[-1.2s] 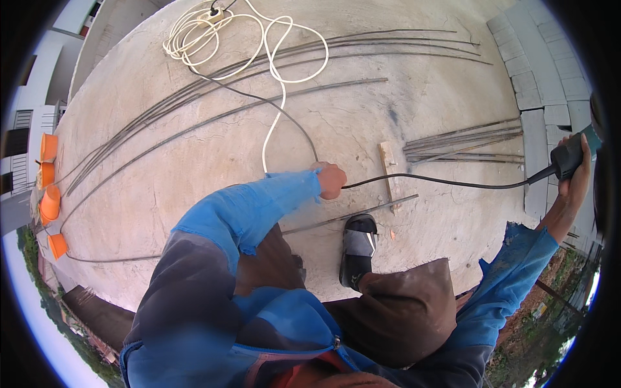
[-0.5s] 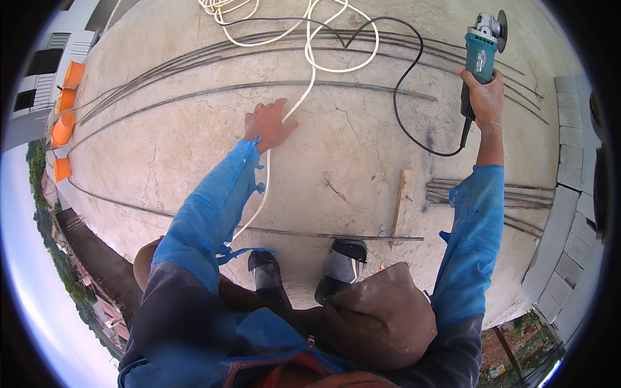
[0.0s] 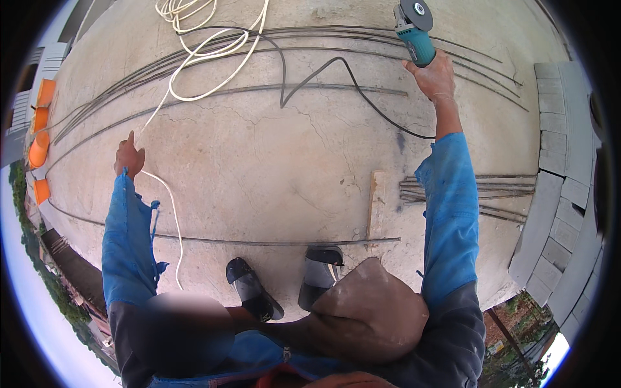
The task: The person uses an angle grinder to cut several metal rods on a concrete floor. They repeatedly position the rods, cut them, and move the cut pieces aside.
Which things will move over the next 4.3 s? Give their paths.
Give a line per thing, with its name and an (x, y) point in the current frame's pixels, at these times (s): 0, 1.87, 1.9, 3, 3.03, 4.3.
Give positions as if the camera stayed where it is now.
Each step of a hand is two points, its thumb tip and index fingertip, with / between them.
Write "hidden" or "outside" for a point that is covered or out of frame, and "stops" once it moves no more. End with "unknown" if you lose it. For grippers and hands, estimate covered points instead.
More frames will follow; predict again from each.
teal angle grinder: (418, 44) (452, 80) stops
black grinder power cord: (310, 78) (355, 151) stops
white extension cord: (194, 58) (209, 19) stops
left hand: (143, 147)/(135, 131) (359, 35)/(352, 31) (358, 35)/(352, 32) (358, 28)/(353, 22) (358, 28)/(354, 21) (337, 23)/(324, 8)
right hand: (407, 62)/(434, 53) (401, 112)/(404, 113) stops

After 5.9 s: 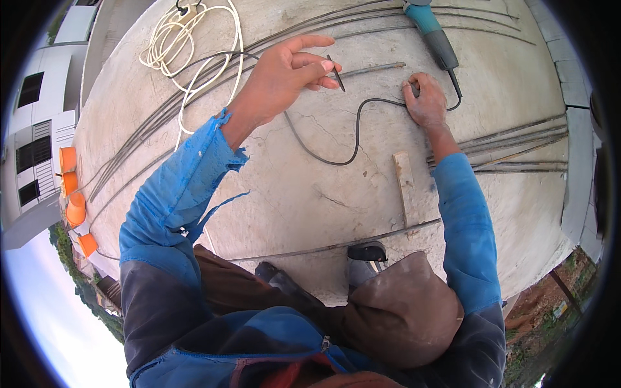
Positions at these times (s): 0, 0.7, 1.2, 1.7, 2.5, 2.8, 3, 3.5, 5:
black grinder power cord: (353, 157) (353, 157) (353, 157) (353, 157) (353, 157) (353, 157) (353, 157) (353, 157) (400, 91)
small thin dark metal piece: (336, 74) (303, 164) (317, 175) (585, 182) hidden hidden hidden hidden hidden
long U-bent steel rod: (167, 152) (167, 152) (167, 152) (167, 152) (167, 152) (167, 152) (167, 152) (218, 131) (251, 153)
left hand: (330, 63)/(330, 46) (296, 168)/(294, 123) (280, 189)/(287, 168) (259, 175)/(265, 159) (258, 245)/(259, 228) (260, 262)/(260, 247) (263, 247)/(260, 234) (245, 116)/(239, 103) (264, 128)/(263, 119)
right hand: (407, 84)/(413, 82) (308, 180)/(300, 179) (331, 188)/(329, 188) (584, 215)/(585, 199) (381, 227)/(381, 220) (330, 250)/(329, 245) (324, 248)/(321, 243) (320, 256)/(323, 249) (482, 120)/(492, 122)

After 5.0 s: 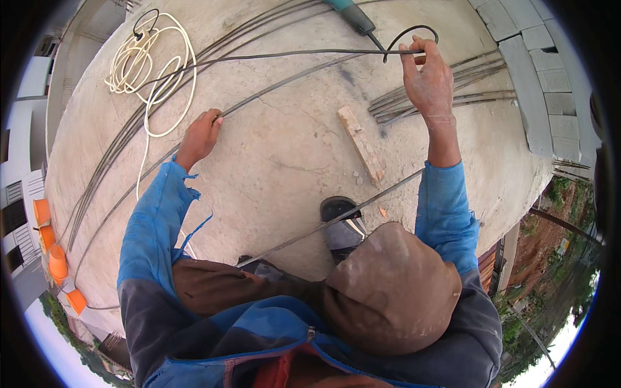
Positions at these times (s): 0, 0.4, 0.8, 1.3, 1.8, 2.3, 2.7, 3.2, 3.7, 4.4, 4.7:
black grinder power cord: (325, 51) (246, 47) (290, 63) stops
long U-bent steel rod: (209, 121) (217, 150) (237, 150) (232, 154) (220, 155) (161, 157) (186, 140) (287, 121) (256, 128) (171, 154) (178, 150)
left hand: (219, 119)/(217, 114) (233, 140)/(232, 135) (244, 149)/(244, 143) (302, 134)/(301, 125) (315, 139)/(316, 115) (206, 136)/(195, 128) (196, 143)/(189, 142) (288, 129)/(279, 128) (303, 126)/(304, 110) (215, 134)/(202, 124) (219, 118)/(213, 114)
right hand: (395, 46)/(406, 47) (264, 78)/(256, 67) (301, 246)/(301, 240) (346, 208)/(353, 200) (342, 197)/(340, 192) (295, 229)/(298, 221) (296, 240)/(302, 232) (378, 206)/(384, 197) (373, 206)/(368, 198) (341, 215)/(346, 206) (346, 222)/(354, 213)

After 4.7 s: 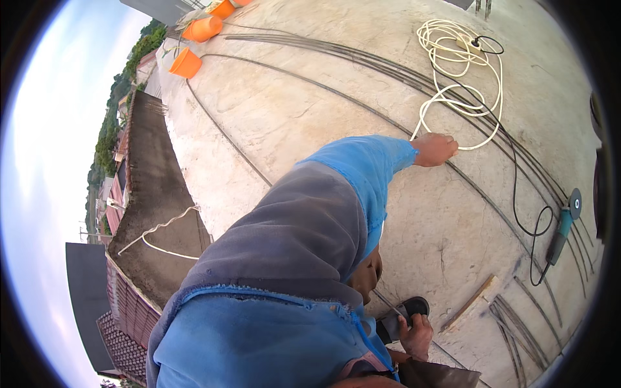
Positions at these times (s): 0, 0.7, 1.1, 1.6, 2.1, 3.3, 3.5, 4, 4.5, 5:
long U-bent steel rod: (437, 153) (423, 126) (410, 174) (446, 200) (456, 207) (444, 214) (446, 216) (441, 212) (449, 215) (430, 226)
left hand: (457, 168)/(456, 160) (450, 154)/(447, 146) (447, 209)/(445, 203) (478, 241)/(477, 233) (486, 247)/(484, 238) (477, 261)/(477, 250) (473, 263)/(478, 251) (469, 263)/(479, 250) (467, 264)/(481, 249) (450, 274)/(478, 255)
right hand: (405, 318)/(414, 321) (397, 323)/(408, 325) (414, 333)/(421, 331) (444, 346)/(455, 349) (446, 350)/(458, 354) (431, 328)/(442, 334) (426, 333)/(439, 340) (437, 319)/(451, 329) (440, 325)/(452, 333) (441, 326)/(457, 334)

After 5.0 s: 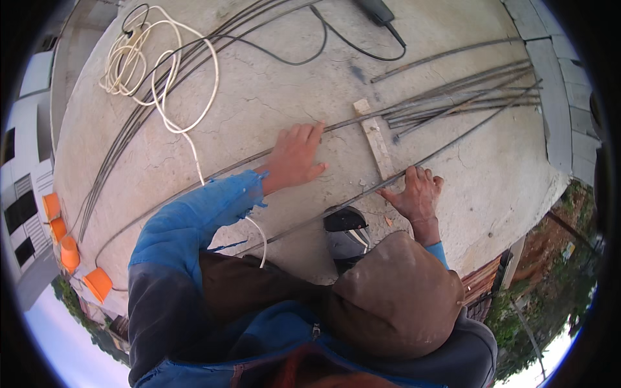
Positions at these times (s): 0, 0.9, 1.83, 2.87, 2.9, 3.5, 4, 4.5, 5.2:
long U-bent steel rod: (291, 143) (188, 152) (188, 152) (243, 83) (239, 84) (269, 113) (281, 117) (282, 118) (286, 121)
left hand: (324, 166)/(322, 123) (204, 291)/(209, 267) outside/(211, 382) (266, 76)/(253, 74) (265, 77)/(253, 76) (291, 117)/(280, 114) (302, 122)/(294, 117) (322, 162)/(303, 114) (321, 195)/(326, 130)
right hand: (386, 192)/(408, 177) (386, 215)/(398, 185) outside (359, 191)/(355, 200) (359, 192)/(355, 200) (360, 186)/(355, 193) (364, 179)/(359, 187) (362, 178)/(352, 192) (363, 174)/(363, 189)

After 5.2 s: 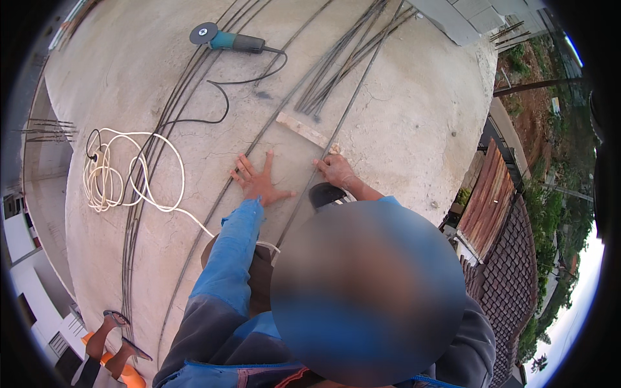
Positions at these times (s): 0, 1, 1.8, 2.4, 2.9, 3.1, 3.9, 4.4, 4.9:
teal angle grinder: (228, 41) (228, 41) (228, 41) (228, 41) (228, 41) (228, 41) (238, 33) (233, 85) (213, 90)
black grinder power cord: (217, 122) (217, 122) (217, 122) (217, 122) (217, 122) (217, 122) (209, 110) (184, 177) (174, 180)
long U-bent steel rod: (241, 165) (258, 168) (257, 176) (252, 187) stops
left hand: (295, 196)/(267, 150) (262, 158)/(259, 161) (251, 157)/(252, 151) (243, 170)/(232, 162) (240, 176)/(223, 166) (241, 177)/(224, 167) (225, 154)/(205, 145) (251, 137)/(239, 113) (234, 150)/(211, 131)
right hand: (314, 160)/(324, 172) (320, 161)/(330, 175) (320, 154)/(332, 167) (318, 166)/(330, 176) (296, 93)/(300, 89) (264, 64)/(266, 46) (231, 51)/(231, 55) (258, 118)/(264, 103) (427, 225)/(405, 221)

